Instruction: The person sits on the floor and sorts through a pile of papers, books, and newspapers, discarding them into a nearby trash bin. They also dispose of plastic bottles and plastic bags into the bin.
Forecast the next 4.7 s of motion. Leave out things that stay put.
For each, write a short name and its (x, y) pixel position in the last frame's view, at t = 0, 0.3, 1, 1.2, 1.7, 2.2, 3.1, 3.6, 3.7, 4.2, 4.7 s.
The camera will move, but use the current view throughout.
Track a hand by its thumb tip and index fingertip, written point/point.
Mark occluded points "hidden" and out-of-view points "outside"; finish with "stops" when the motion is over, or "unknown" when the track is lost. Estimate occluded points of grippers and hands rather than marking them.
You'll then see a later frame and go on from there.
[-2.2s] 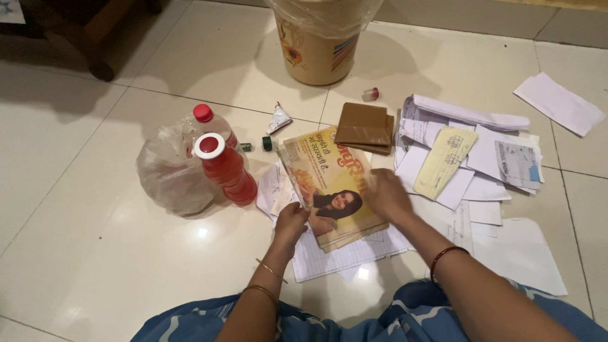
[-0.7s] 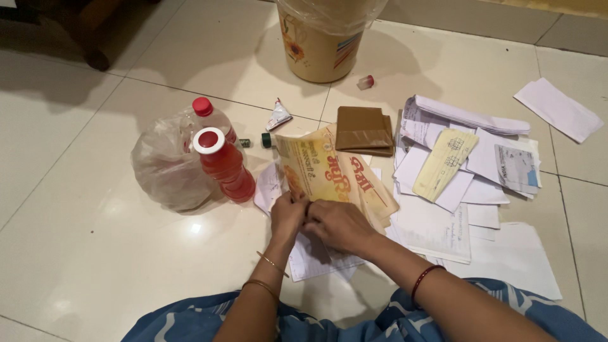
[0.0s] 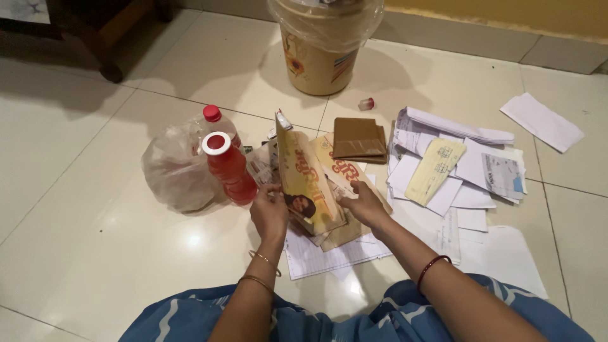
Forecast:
yellow newspaper supplement with smiling long-haired woman: (306, 179) (304, 146) (323, 143) (334, 129) (399, 18) outside outside outside outside outside outside
left hand: (280, 194)/(279, 190) (279, 183)/(281, 178) (300, 176)/(297, 170) (290, 155)/(288, 149) (178, 78)/(181, 72) (153, 63)/(157, 58) (159, 70)/(162, 64) (154, 74)/(158, 71) (155, 75)/(159, 73) (152, 75)/(155, 72) (136, 50)/(138, 40)
right hand: (341, 199)/(353, 184) (357, 186)/(363, 189) (357, 178)/(356, 169) (376, 166)/(371, 156) (438, 71)/(433, 54) (435, 15)/(422, 5) outside outside outside outside (352, 27)/(352, 20)

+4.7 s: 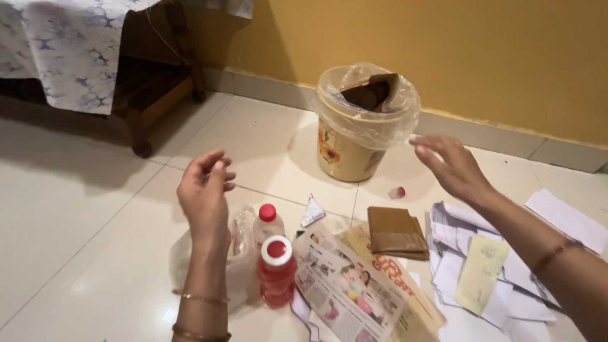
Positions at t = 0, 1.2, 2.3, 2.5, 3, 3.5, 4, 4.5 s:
whitish newspaper with colourful photos: (348, 283) (334, 291) (358, 260) (382, 241) (393, 247) (502, 155) (500, 81) (504, 49)
left hand: (220, 165)/(221, 154) (329, 305)/(318, 292) (366, 302)/(365, 289) (351, 272)/(337, 249) (348, 239)/(360, 226) (301, 172)/(304, 160) (301, 117)/(291, 108) (309, 107)/(301, 99)
right hand: (418, 151)/(413, 142) (380, 326)/(382, 291) (407, 296)/(400, 290) (433, 285)/(427, 274) (491, 271)/(475, 258) (555, 167)/(545, 145) (556, 82)/(558, 36) (555, 54)/(590, 13)

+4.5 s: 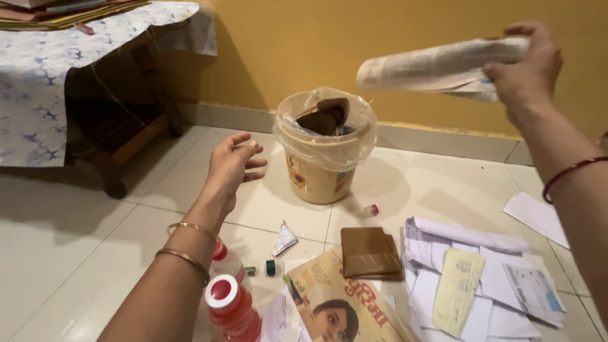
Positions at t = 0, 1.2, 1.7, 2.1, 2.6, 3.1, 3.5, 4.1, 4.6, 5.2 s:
whitish newspaper with colourful photos: (442, 69) (390, 62) (393, 88) (375, 109) (357, 102) (371, 109) stops
yellow newspaper supplement with close-up of a woman's face: (344, 306) (344, 306) (344, 306) (344, 306) (344, 306) (344, 306) (344, 306) (346, 313) (349, 313) (312, 311)
left hand: (253, 145)/(249, 136) (255, 146)/(250, 139) (255, 147)/(251, 141) (257, 146)/(253, 140) (262, 149)/(258, 142) (272, 155)/(271, 144) (307, 282)/(310, 263) (322, 341)/(316, 326) (330, 333)/(323, 325) (313, 323)/(309, 309)
right hand: (485, 72)/(507, 33) (436, 59)/(450, 36) (422, 81)/(431, 61) (397, 106)/(415, 77) (369, 108)/(376, 99) (400, 163)/(395, 150) (402, 320)/(400, 296) outside/(374, 327) outside outside

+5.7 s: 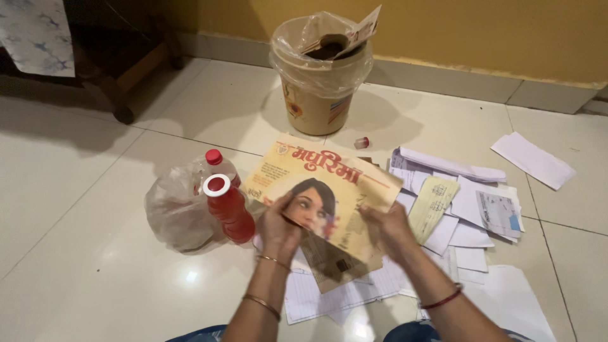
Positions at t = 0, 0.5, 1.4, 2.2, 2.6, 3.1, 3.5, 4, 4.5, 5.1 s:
yellow newspaper supplement with close-up of a woman's face: (323, 195) (343, 172) (320, 140) outside (335, 45) (325, 37) (339, 35) stops
tan newspaper with food photo: (334, 261) (334, 261) (334, 261) (334, 261) (334, 261) (334, 261) (334, 261) (334, 261) (328, 222) (329, 220)
left hand: (287, 195)/(291, 191) (274, 162)/(281, 151) (256, 138)/(257, 128) (240, 43)/(221, 31) (235, 50)/(220, 41) (235, 54)/(220, 46) (244, 50)/(232, 42) (297, 157)/(292, 148) (305, 239)/(297, 233) (304, 243)/(296, 239)
right hand: (363, 208)/(359, 196) (404, 178)/(394, 164) (382, 131)/(378, 121) outside (347, 21)/(337, 18) (336, 39)/(329, 38) (336, 58)/(330, 56) (352, 206)/(348, 198) (332, 270)/(338, 237) (326, 269)/(330, 261)

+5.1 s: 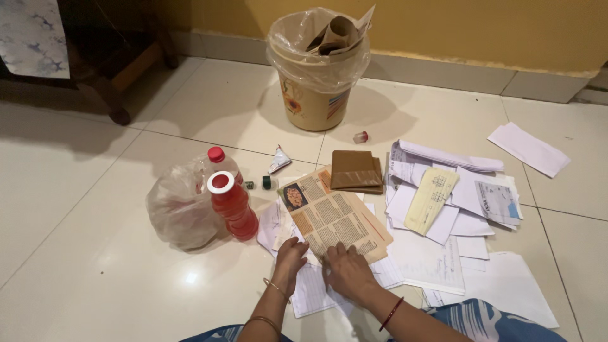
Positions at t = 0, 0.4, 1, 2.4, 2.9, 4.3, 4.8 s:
tan newspaper with food photo: (331, 220) (328, 214) (324, 218) (311, 113) (358, 28) (337, 32) (330, 33)
left hand: (305, 243)/(298, 238) (302, 222)/(316, 233) (309, 225)/(310, 215) (304, 117)/(296, 105) (264, 49)/(239, 50) (268, 47)/(246, 40) (287, 62)/(279, 58)
right hand: (329, 268)/(333, 260) (326, 251)/(326, 245) (343, 229)/(341, 223) (362, 128)/(368, 105) (392, 30)/(387, 14) (326, 43)/(322, 39) (347, 107)/(342, 93)

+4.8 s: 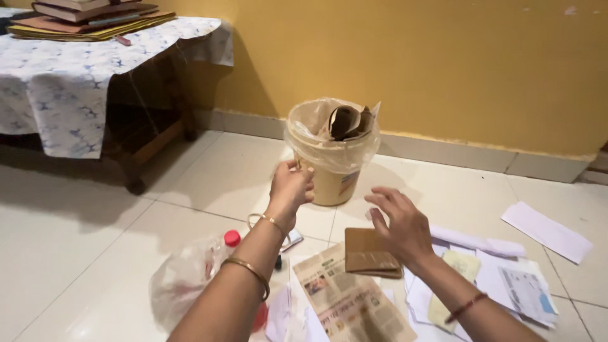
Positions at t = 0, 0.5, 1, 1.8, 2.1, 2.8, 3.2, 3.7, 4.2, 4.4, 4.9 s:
tan newspaper with pink headline and pink graphic: (350, 302) (350, 302) (351, 307) (347, 299) (315, 300) (333, 314) (337, 325) (318, 302) (310, 258) (329, 246) (332, 218)
left hand: (314, 168)/(305, 160) (312, 286)/(311, 274) (317, 341)/(315, 332) (325, 336)/(323, 335) (318, 339)/(313, 317) (319, 328)/(320, 318) outside/(316, 340) (326, 324)/(331, 319) (324, 283)/(319, 272) (338, 267)/(338, 256) (302, 212)/(313, 199)
right hand: (374, 213)/(368, 199) (407, 313)/(399, 300) outside/(362, 327) outside outside (363, 326)/(357, 328) outside outside (371, 321)/(371, 293) (391, 303)/(390, 277) (414, 274)/(404, 240)

